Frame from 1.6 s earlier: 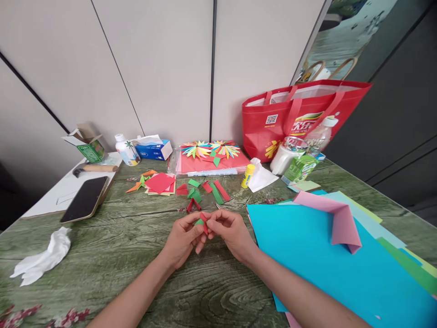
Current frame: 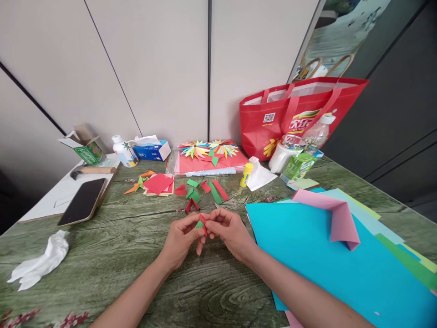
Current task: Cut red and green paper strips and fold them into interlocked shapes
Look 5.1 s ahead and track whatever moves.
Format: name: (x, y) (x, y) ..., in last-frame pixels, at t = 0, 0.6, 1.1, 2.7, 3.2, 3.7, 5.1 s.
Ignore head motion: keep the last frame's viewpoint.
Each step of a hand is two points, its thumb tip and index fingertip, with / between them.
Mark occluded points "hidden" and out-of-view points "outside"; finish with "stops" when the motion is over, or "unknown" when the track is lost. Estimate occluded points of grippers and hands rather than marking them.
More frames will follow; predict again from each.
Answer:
small red and green folded paper piece: (201, 224) (203, 222) (206, 224) (195, 215) (191, 215) (192, 211) (201, 217)
left hand: (208, 228)/(212, 217) (201, 222)/(210, 216) (206, 221)/(205, 231) (195, 211)/(201, 220) (190, 207)/(200, 214) (190, 210)/(197, 210) (201, 217)/(201, 223)
right hand: (206, 223)/(210, 224) (209, 220)/(210, 217) (209, 221)/(209, 215) (226, 221)/(222, 215) unknown

